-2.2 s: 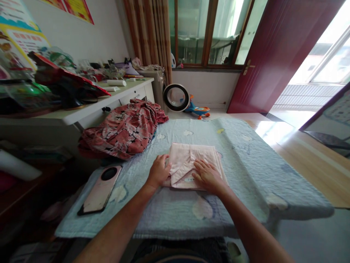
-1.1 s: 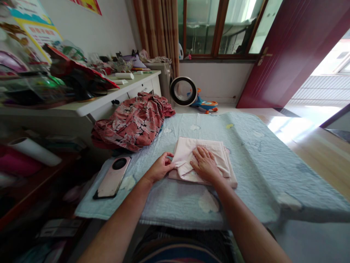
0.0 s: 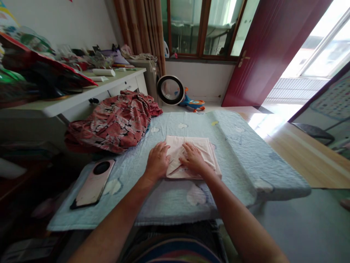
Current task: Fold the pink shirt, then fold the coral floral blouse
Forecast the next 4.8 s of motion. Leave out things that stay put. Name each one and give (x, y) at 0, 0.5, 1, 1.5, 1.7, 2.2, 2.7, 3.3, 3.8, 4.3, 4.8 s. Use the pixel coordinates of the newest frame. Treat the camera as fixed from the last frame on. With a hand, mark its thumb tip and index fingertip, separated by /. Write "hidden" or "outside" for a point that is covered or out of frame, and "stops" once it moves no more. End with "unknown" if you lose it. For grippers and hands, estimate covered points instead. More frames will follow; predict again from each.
pink collared shirt: (189, 156) (188, 157) (187, 156) (188, 157) (186, 161) (184, 164) (185, 164) (180, 162) (175, 165) (173, 167) (176, 166)
left hand: (168, 157)/(170, 149) (169, 163)/(170, 160) (172, 153)/(168, 152) (170, 148)/(169, 145) (170, 143)/(172, 140) (154, 157)/(153, 153) (170, 166)/(170, 162) (168, 145)/(172, 141) (172, 142)/(172, 140) (169, 140)/(169, 142) (153, 157)/(147, 153)
right hand: (181, 158)/(183, 146) (199, 155)/(199, 149) (207, 153)/(209, 151) (210, 160)/(210, 158) (203, 172)/(204, 172) (210, 152)/(209, 154) (190, 143)/(193, 146) (203, 165)/(204, 160) (202, 150)/(200, 151) (184, 150)/(184, 143) (190, 147)/(195, 148)

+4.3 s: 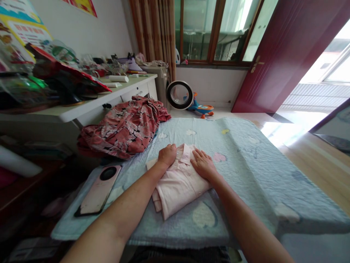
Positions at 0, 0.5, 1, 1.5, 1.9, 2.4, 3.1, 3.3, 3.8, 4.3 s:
pink collared shirt: (179, 178) (183, 177) (183, 176) (192, 176) (192, 181) stops
left hand: (177, 148)/(177, 150) (159, 166)/(153, 160) (160, 173)/(155, 163) (167, 161)/(164, 148) (166, 170)/(163, 172) (167, 164)/(167, 167) (172, 155)/(172, 150) (172, 154)/(174, 153) (173, 152)/(174, 147) (199, 179)/(192, 162)
right hand: (191, 159)/(192, 152) (199, 157)/(204, 158) (201, 161)/(201, 159) (216, 174)/(216, 172) (218, 167)/(220, 166) (219, 163)/(220, 163) (188, 173)/(190, 161) (187, 176)/(191, 163) (187, 176)/(191, 162) (213, 160)/(213, 166)

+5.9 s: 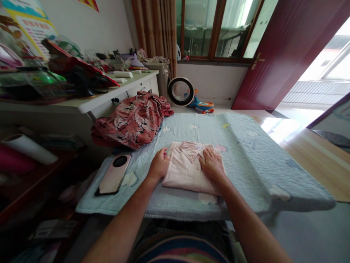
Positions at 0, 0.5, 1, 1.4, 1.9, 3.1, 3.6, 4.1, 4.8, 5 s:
left hand: (168, 157)/(168, 150) (167, 165)/(167, 157) (169, 167)/(167, 162) (169, 173)/(168, 167) (168, 175)/(169, 173) (169, 171)/(169, 166) (173, 163)/(173, 164) (197, 145)/(195, 144) (196, 144)/(194, 144) (197, 142)/(197, 141)
right hand: (201, 158)/(203, 151) (175, 163)/(168, 163) (172, 159)/(171, 160) (172, 158)/(170, 158) (172, 158)/(170, 158) (224, 176)/(224, 178) (224, 179)/(224, 174) (223, 181)/(223, 173) (225, 184)/(224, 174) (225, 184)/(224, 174)

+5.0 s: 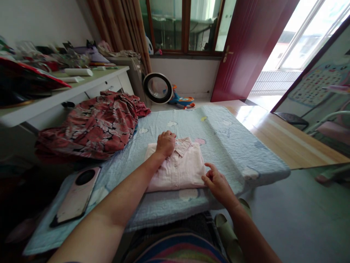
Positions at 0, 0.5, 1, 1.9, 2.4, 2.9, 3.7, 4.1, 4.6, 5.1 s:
left hand: (175, 139)/(175, 138) (189, 144)/(190, 143) (187, 141)/(189, 139) (187, 141)/(189, 140) (187, 142)/(189, 141) (187, 141)/(187, 139) (189, 144)/(189, 146) stops
right hand: (204, 176)/(203, 166) (205, 176)/(203, 166) (198, 146)/(195, 150) (195, 147)/(193, 145) (196, 145)/(196, 149) (196, 146)/(196, 148) (198, 148)/(194, 147) (197, 148)/(193, 147) (198, 148)/(191, 147) (202, 150)/(197, 147)

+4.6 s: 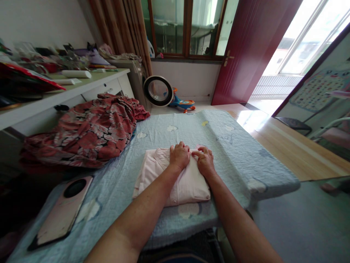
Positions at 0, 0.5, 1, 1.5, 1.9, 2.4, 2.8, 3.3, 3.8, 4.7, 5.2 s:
left hand: (190, 152)/(188, 152) (189, 151)/(188, 152) (188, 151)/(189, 151) (191, 153)/(191, 145) (191, 152)/(191, 150) (192, 151)/(192, 149) (192, 152)/(192, 152) (191, 151)/(192, 151) (191, 150)/(191, 150) (192, 151)/(191, 151) (192, 152)/(188, 140)
right hand: (199, 156)/(191, 154) (203, 158)/(197, 154) (200, 159)/(196, 156) (199, 155)/(196, 155) (197, 156)/(195, 153) (193, 152)/(192, 153) (198, 154)/(194, 154) (197, 153)/(195, 155) (201, 153)/(199, 154) stops

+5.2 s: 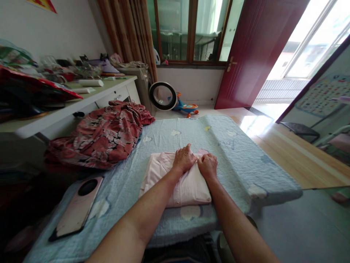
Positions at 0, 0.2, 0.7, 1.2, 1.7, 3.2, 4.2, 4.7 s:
left hand: (195, 156)/(191, 144) (189, 150)/(190, 145) (189, 150)/(186, 153) (187, 148)/(188, 149) (188, 157)/(188, 158) (191, 158)/(191, 162) (186, 157)/(191, 160) (185, 155)/(185, 153)
right hand: (201, 158)/(201, 161) (202, 158)/(201, 161) (201, 159)/(201, 162) (196, 150)/(196, 155) (194, 150)/(195, 156) (191, 154)/(193, 151) (188, 159)/(193, 159) (193, 157)/(192, 158)

